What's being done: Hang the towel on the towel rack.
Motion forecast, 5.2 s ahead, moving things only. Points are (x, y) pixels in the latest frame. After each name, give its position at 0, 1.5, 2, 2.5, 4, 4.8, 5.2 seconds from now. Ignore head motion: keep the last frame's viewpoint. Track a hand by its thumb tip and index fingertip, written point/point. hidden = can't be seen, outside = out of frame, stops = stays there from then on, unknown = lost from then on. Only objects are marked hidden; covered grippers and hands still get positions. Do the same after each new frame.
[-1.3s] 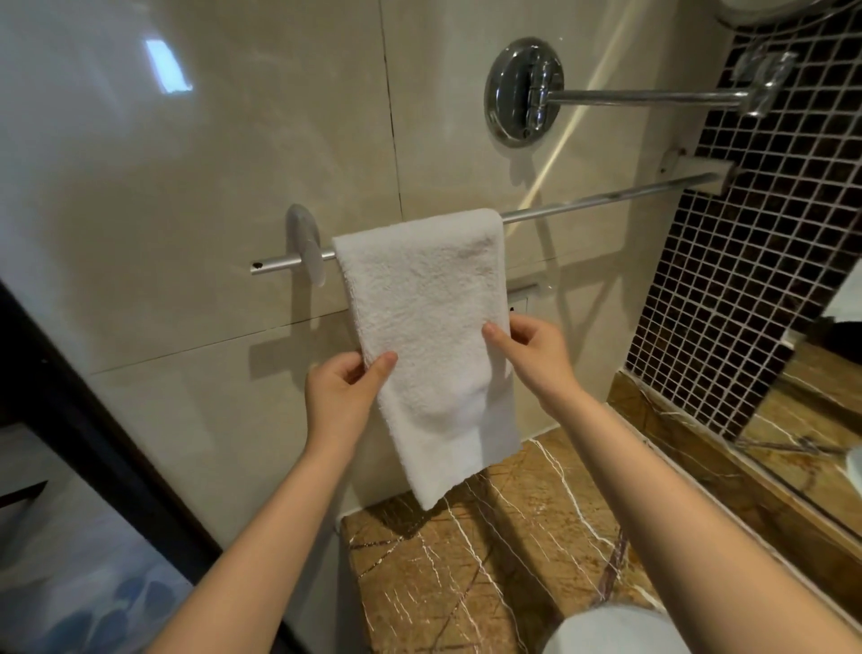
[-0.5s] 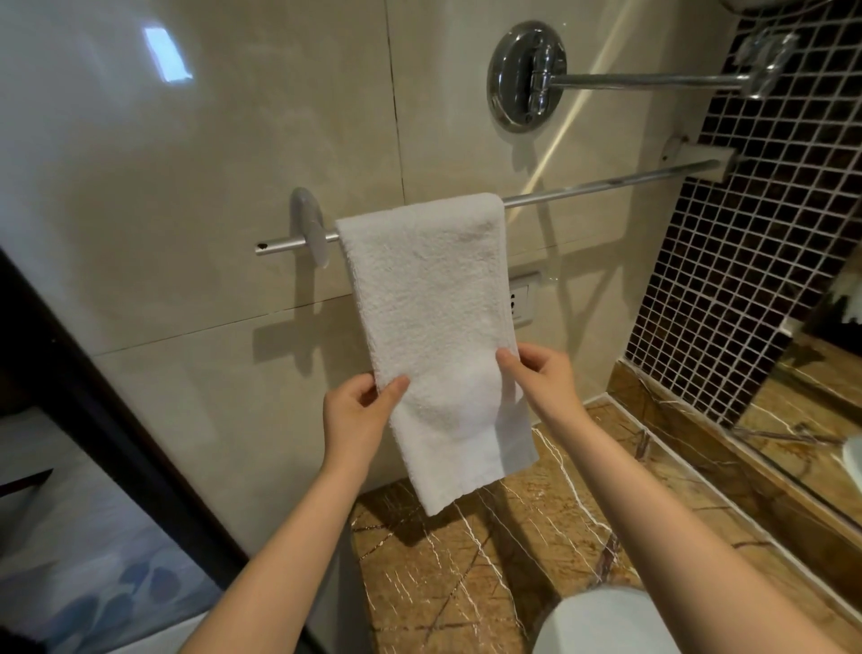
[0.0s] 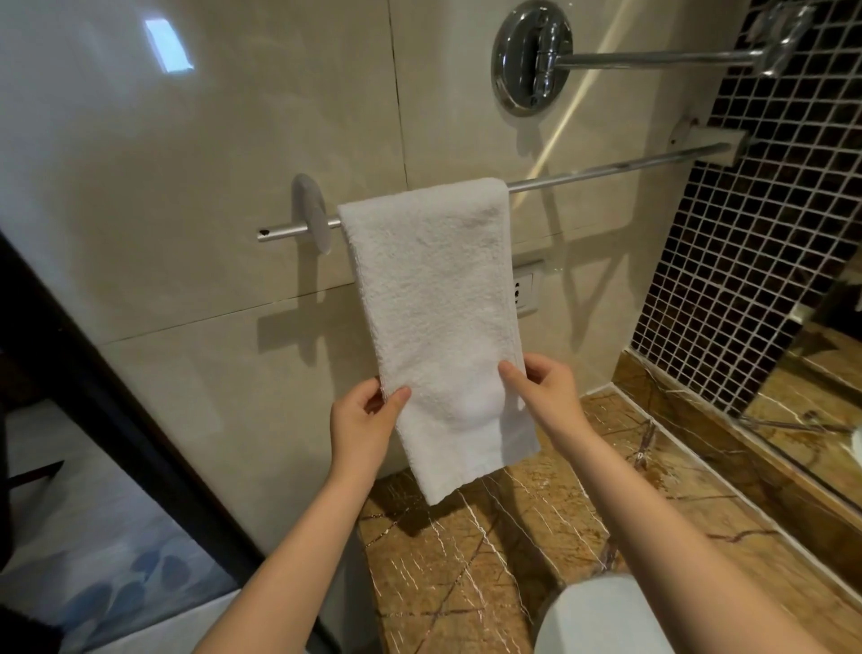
left hand: (405, 389)/(407, 388) (427, 437)/(422, 441) (437, 459)/(431, 448) (397, 451)/(396, 472) (434, 472)/(429, 468) (415, 473)/(409, 462) (383, 386)/(385, 364)
right hand: (500, 362)/(505, 386) (504, 412)/(503, 423) (506, 424)/(522, 455) (484, 432)/(489, 454) (511, 436)/(522, 455) (415, 477)/(418, 484) (417, 476)/(415, 479)

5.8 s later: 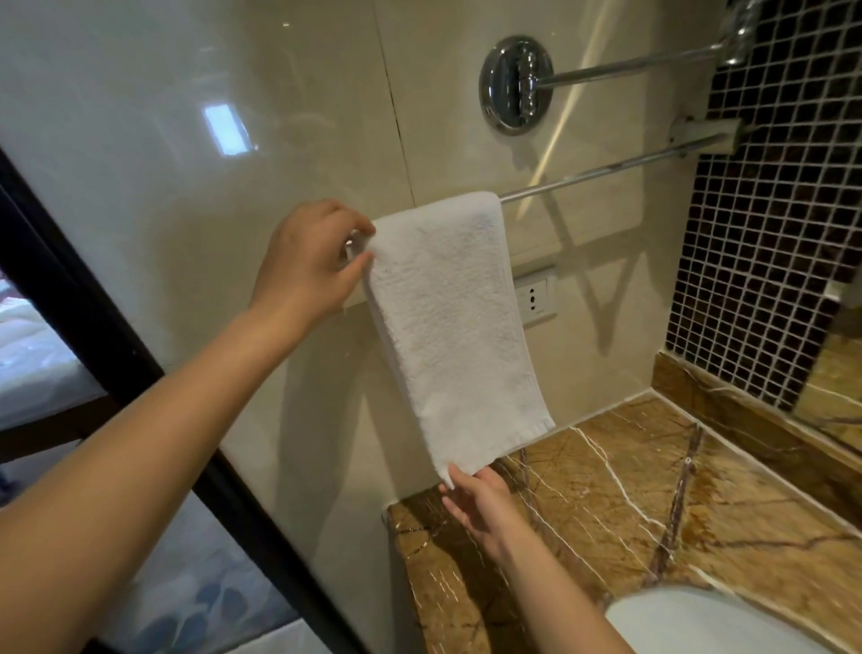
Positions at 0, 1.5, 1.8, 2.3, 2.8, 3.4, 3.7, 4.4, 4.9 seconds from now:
white hand towel: (455, 332) (480, 309) (489, 303) (517, 294) (554, 285) (587, 281) (607, 277) (649, 265) (676, 254)
left hand: (367, 252)/(367, 233) (403, 231)/(410, 220) (415, 225)/(420, 215) (447, 216)/(453, 205) (483, 205)/(491, 197) (512, 193)/(522, 185) (531, 186)/(541, 178) (576, 173)/(588, 165) (610, 163)/(624, 154)
right hand: (445, 468)/(445, 466) (473, 448)/(486, 448) (477, 447)/(491, 446) (497, 439)/(506, 436) (523, 429)/(532, 425) (559, 428)/(566, 425) (572, 422)/(574, 419) (596, 406)/(594, 405) (616, 393)/(614, 388)

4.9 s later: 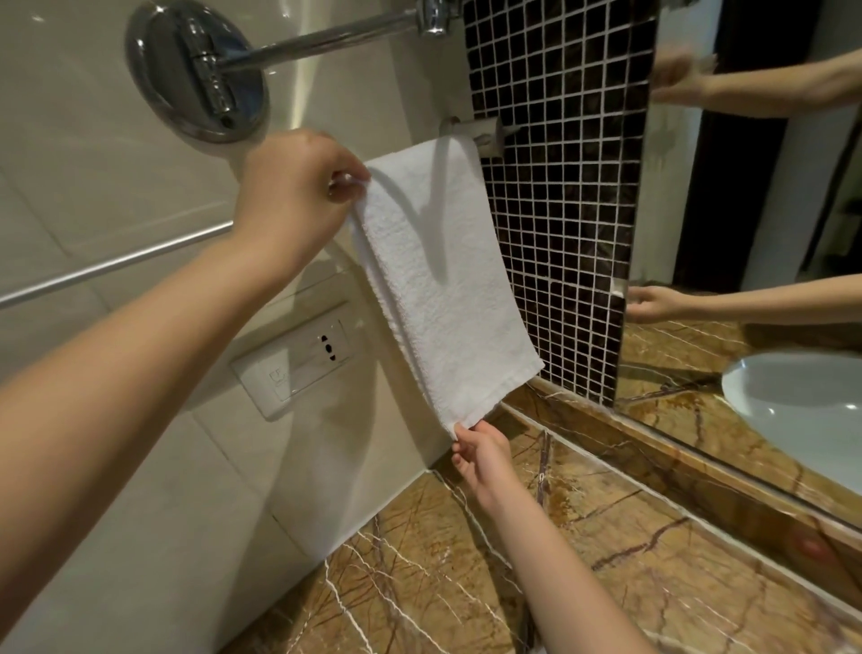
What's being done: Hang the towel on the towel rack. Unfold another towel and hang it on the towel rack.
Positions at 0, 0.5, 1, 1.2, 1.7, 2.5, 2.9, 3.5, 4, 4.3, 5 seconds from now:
white hand towel: (444, 281) (459, 276) (459, 272) (457, 271) (424, 255) (424, 255) (424, 255) (424, 255) hidden hidden hidden
left hand: (348, 172)/(367, 160) (367, 165)/(386, 153) (374, 163)/(396, 150) (375, 164)/(394, 152) (384, 245)/(386, 206) (326, 359)/(324, 282) (494, 320)/(500, 225) unknown
right hand: (451, 433)/(448, 427) (460, 425)/(459, 419) (461, 417)/(462, 412) (461, 418)/(460, 413) (499, 415)/(496, 427) (477, 326)/(519, 286) (662, 315)/(739, 285) unknown

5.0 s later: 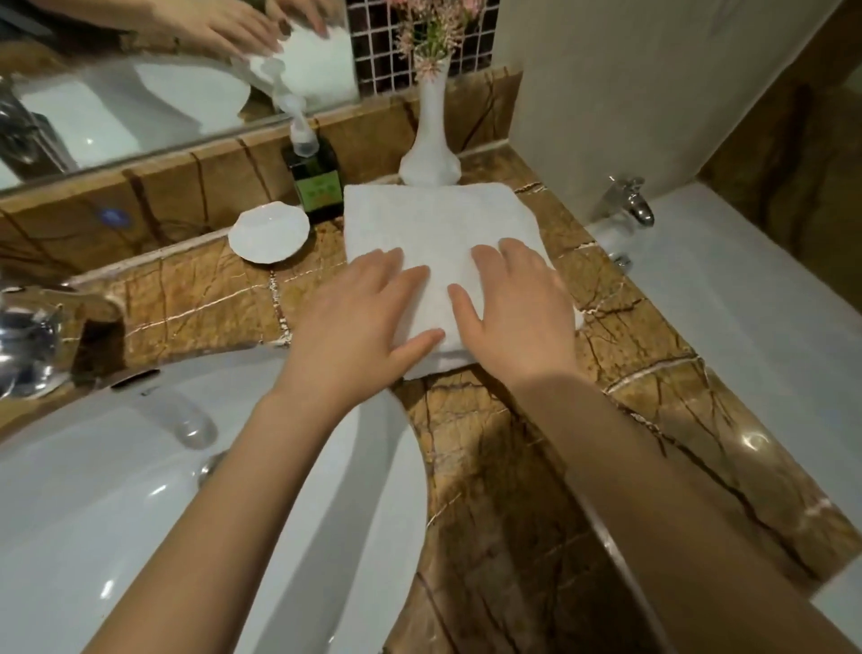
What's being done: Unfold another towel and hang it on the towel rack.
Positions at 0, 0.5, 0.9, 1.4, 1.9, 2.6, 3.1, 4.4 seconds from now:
white hand towel: (442, 256) (442, 240) (421, 198) (465, 438) outside outside outside outside
left hand: (437, 333)/(417, 269) (402, 290)/(413, 263) (403, 236)/(363, 159) (330, 340)/(358, 338) outside/(338, 644) outside outside outside
right hand: (460, 282)/(481, 255) (457, 298)/(431, 252) (495, 145)/(456, 127) (517, 215)/(507, 213) (456, 547)/(447, 523) outside (579, 598)/(545, 591) outside/(402, 585)

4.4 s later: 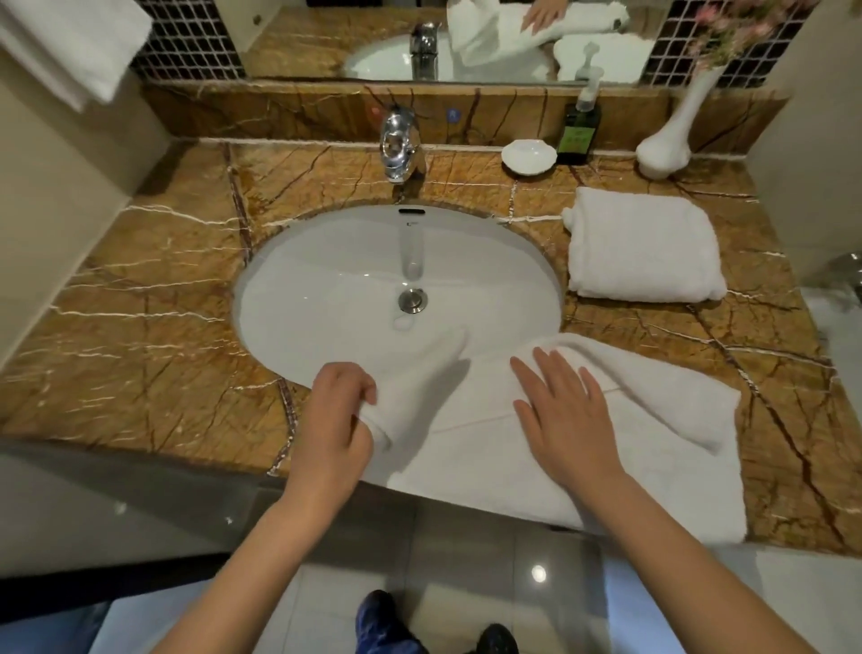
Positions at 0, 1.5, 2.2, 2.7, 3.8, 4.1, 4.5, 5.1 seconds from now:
white hand towel: (545, 432) (448, 431) (419, 419) (407, 415) (407, 414) (401, 412) (405, 402) (398, 410)
left hand: (350, 428)/(372, 399) (189, 366)/(192, 368) (222, 403)/(242, 373) (233, 407)/(259, 385) (370, 436)/(367, 421) (397, 424)/(385, 409) (412, 408)/(403, 408) (484, 371)/(494, 364)
right hand: (522, 401)/(520, 362) (321, 440)/(322, 420) (322, 453)/(306, 438) (359, 434)/(348, 406) (473, 423)/(472, 413) (511, 421)/(504, 394) (572, 367)/(580, 357) (552, 351)/(551, 341)

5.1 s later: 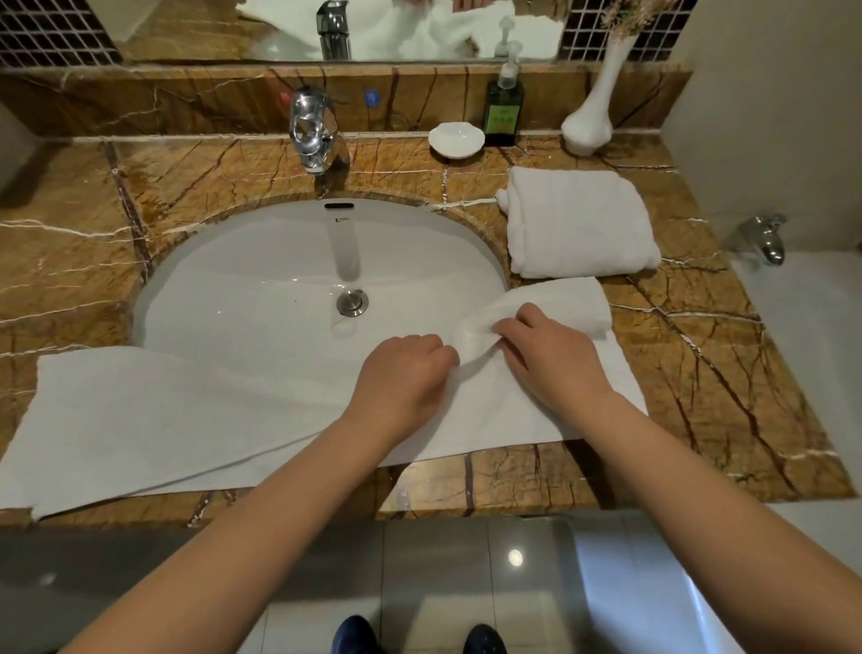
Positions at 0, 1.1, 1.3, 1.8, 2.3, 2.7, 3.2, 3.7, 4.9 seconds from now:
white hand towel: (343, 425) (365, 419) (354, 419) (373, 422) (380, 414) (376, 413) (383, 413) (385, 409) (362, 421)
left hand: (434, 369)/(444, 360) (454, 443)/(448, 435) (467, 452)/(460, 428) (513, 437)/(523, 413) (484, 426)/(498, 421) (504, 453)/(502, 442) (379, 445)/(360, 394) (317, 427)/(317, 419) (109, 485)/(131, 451)
right hand: (504, 338)/(501, 328) (665, 408)/(655, 404) (648, 441)/(631, 425) (619, 415)/(611, 408) (633, 440)/(627, 437) (655, 441)/(649, 438) (561, 455)/(551, 412) (445, 427)/(436, 410) (245, 463)/(257, 453)

